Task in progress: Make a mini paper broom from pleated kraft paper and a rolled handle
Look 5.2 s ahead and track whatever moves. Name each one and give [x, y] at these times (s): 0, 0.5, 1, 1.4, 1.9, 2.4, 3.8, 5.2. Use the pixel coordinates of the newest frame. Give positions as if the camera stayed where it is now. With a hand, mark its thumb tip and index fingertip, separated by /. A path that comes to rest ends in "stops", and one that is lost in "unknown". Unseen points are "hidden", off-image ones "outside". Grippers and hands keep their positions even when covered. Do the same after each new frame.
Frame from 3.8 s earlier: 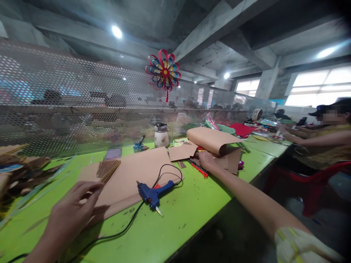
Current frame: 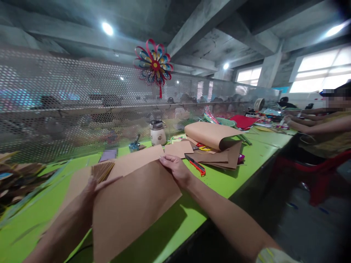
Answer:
small kraft paper sheet: [134, 205] [134, 190] [133, 193] [140, 187] [143, 181] [145, 217] [129, 187] [133, 202]
right hand: [160, 159]/[158, 163] [159, 161]/[159, 164] [154, 166]/[153, 166] [161, 156]/[161, 163] [165, 156]/[160, 151] [153, 196]/[149, 195] [147, 189]/[144, 196] [145, 187]/[147, 192]

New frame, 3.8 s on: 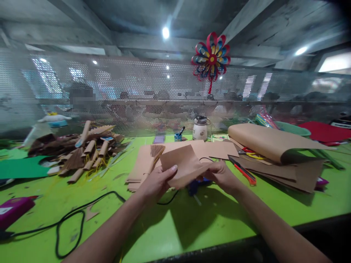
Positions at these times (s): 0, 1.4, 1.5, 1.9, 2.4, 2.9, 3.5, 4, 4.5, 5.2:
small kraft paper sheet: [185, 167] [186, 180] [186, 172] [197, 176] [196, 176] [188, 158] [187, 159] [187, 161] [185, 162] [190, 206]
left hand: [181, 168]/[185, 168] [180, 170]/[179, 166] [179, 170]/[180, 166] [176, 172]/[184, 163] [185, 185]/[187, 170] [181, 167]/[187, 167] [179, 166]/[179, 169] [180, 167]/[177, 171] [179, 167]/[175, 173] [184, 215]/[170, 193]
right hand: [201, 174]/[196, 178] [198, 171]/[197, 176] [198, 171]/[196, 175] [207, 169]/[204, 159] [207, 176]/[202, 166] [200, 168]/[201, 175] [199, 171]/[201, 177] [198, 172]/[198, 175] [196, 171]/[198, 177] [202, 220]/[213, 231]

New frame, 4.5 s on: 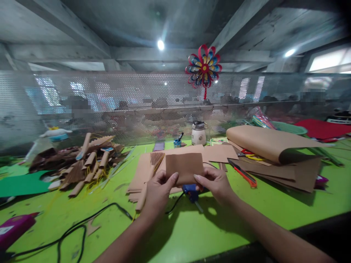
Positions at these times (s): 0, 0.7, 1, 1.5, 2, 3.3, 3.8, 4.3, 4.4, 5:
small kraft paper sheet: [184, 168] [191, 213] [193, 230] [188, 228] [185, 231] stops
left hand: [179, 174]/[175, 180] [185, 222]/[171, 201] [179, 237]/[170, 204] [175, 237]/[171, 207] [176, 255]/[178, 239] outside/[185, 253] outside/[186, 252] outside/[185, 255] outside/[185, 254] outside/[183, 261]
right hand: [195, 177]/[198, 183] [203, 227]/[215, 238] [214, 228]/[217, 233] outside/[189, 250] outside/[188, 252] outside/[187, 253] outside/[187, 251] outside/[188, 258] outside/[188, 258] outside/[190, 258]

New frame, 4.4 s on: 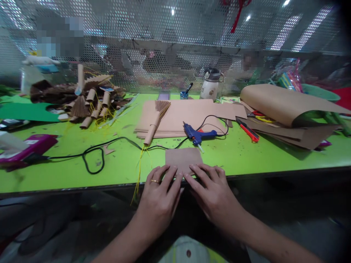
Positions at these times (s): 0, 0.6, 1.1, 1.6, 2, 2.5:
left hand: [179, 189]/[183, 174] [178, 190]/[181, 177] [173, 190]/[178, 178] [161, 192]/[171, 178] [168, 188]/[177, 177] [166, 191]/[171, 180]
right hand: [196, 190]/[185, 176] [199, 189]/[187, 176] [214, 185]/[201, 173] [213, 186]/[202, 173] [201, 187]/[188, 172] [219, 187]/[204, 170]

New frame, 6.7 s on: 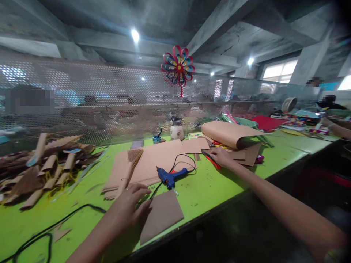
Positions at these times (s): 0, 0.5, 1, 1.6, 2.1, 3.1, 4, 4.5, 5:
red and black utility knife: [212, 161] [211, 156] [224, 163] [208, 199] [205, 190] [200, 215] [197, 221] [194, 224] [187, 227]
left hand: [151, 198]/[152, 194] [154, 203]/[156, 202] [159, 209]/[161, 204] [162, 218]/[165, 198] [151, 209]/[161, 201] [161, 219]/[170, 213] stops
right hand: [208, 155]/[208, 151] [208, 159]/[209, 156] [222, 163]/[221, 157] [217, 203]/[210, 198] [212, 196]/[205, 189] [211, 216]/[199, 212] [210, 224]/[199, 224] [208, 227]/[198, 228] [199, 231]/[191, 232]

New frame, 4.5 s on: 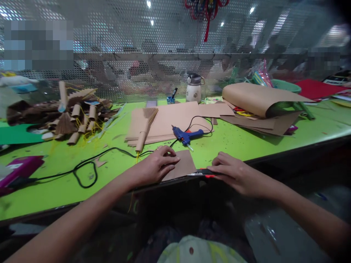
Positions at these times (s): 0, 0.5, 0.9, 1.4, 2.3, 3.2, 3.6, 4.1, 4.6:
small kraft paper sheet: [180, 164] [179, 165] [178, 166] [177, 167] [175, 165] [172, 163] [173, 164] [172, 162] [178, 166]
red and black utility knife: [205, 173] [199, 174] [198, 174] [197, 176] [192, 178] [187, 177] [189, 179] [184, 178] [190, 194]
left hand: [175, 166]/[183, 161] [175, 166]/[184, 162] [175, 165]/[182, 163] [175, 164]/[182, 162] [173, 164]/[177, 168] [167, 169]/[169, 167] [167, 169]/[169, 167] [166, 167]/[166, 168] [167, 168]/[172, 167]
right hand: [220, 177]/[209, 176] [211, 178]/[202, 178] [210, 178]/[200, 175] [210, 180]/[203, 181] [205, 183]/[195, 181] [197, 181]/[188, 179] [200, 182]/[190, 180] [196, 182]/[187, 182] [209, 197]/[197, 193]

